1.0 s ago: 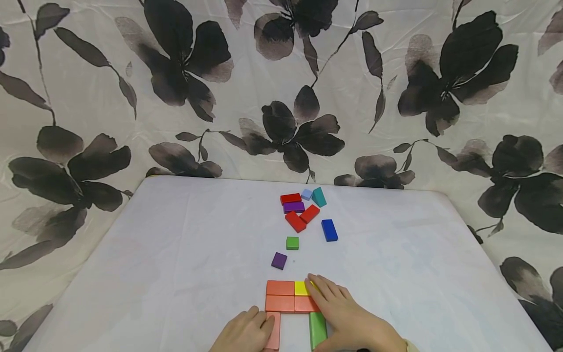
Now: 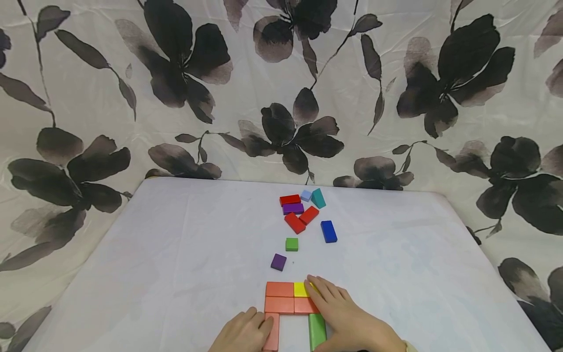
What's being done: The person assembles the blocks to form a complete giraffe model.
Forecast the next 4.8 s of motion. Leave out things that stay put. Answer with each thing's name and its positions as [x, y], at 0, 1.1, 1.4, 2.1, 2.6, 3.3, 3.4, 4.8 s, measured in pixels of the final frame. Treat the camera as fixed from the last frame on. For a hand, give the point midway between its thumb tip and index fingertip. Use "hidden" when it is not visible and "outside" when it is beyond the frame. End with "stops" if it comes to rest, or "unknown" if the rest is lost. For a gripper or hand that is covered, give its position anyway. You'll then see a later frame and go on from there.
small green square block: [291, 244] [291, 244] [291, 244] [291, 244] [291, 244] [291, 245] [291, 245] [321, 273]
left hand: [267, 335] [273, 317] stops

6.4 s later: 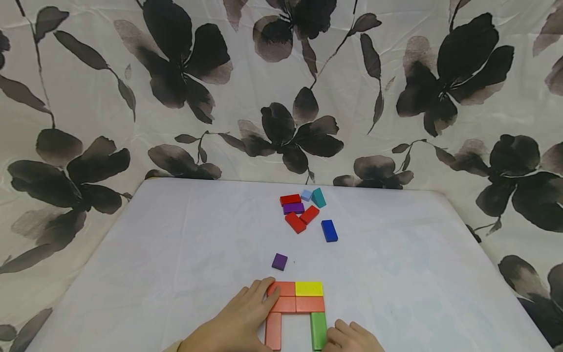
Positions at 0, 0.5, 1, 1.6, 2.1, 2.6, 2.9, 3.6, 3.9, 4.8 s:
small purple square block: [280, 262] [280, 262] [280, 262] [280, 262] [280, 262] [280, 262] [280, 262] [280, 262] [280, 261] [269, 289]
left hand: [275, 318] [275, 318] [275, 319] [275, 319] [275, 319] [274, 319] [276, 315] [277, 262] [276, 262] [267, 289]
right hand: outside outside [299, 326] [297, 317] stops

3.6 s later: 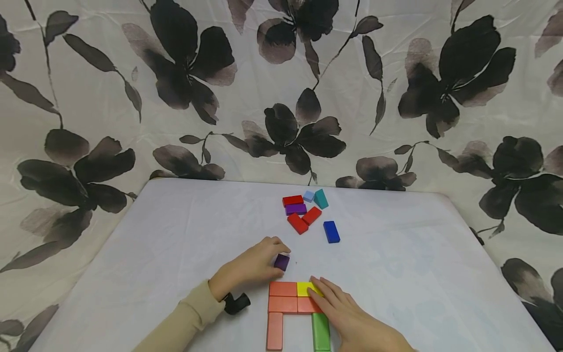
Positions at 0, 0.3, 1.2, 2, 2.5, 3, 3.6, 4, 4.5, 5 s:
small purple square block: [281, 262] [282, 260] [271, 288] [272, 324] [272, 347] stops
left hand: [279, 262] [278, 262] [269, 288] [273, 351] [271, 343] [267, 338] [274, 322] stops

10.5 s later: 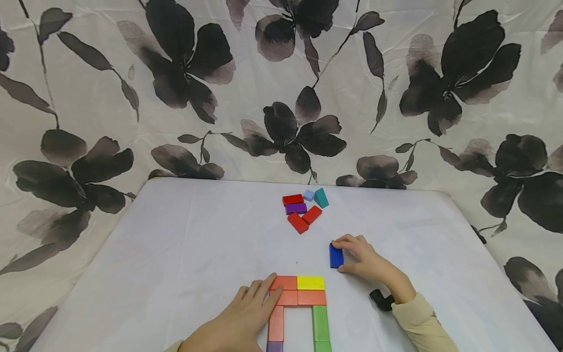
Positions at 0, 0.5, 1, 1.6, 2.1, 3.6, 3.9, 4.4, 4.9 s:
dark blue rectangular block: [336, 255] [334, 269] [332, 273] [331, 276] stops
red rectangular block: [298, 224] [298, 224] [298, 224] [298, 224] [298, 224] [298, 224] [298, 224] [297, 225] [310, 237]
right hand: [325, 255] [323, 268] [322, 273] [320, 276] [320, 277] [309, 230] [294, 222] [288, 228] [301, 240]

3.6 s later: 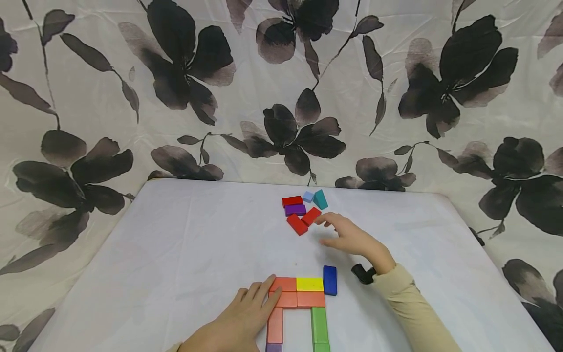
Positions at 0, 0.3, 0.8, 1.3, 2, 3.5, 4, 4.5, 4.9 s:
red rectangular block: [297, 225] [297, 225] [297, 226] [309, 238] [327, 253] stops
right hand: [308, 232] [294, 223] [288, 229] [300, 241] [316, 252] [317, 251] [317, 251] [317, 247] [314, 226]

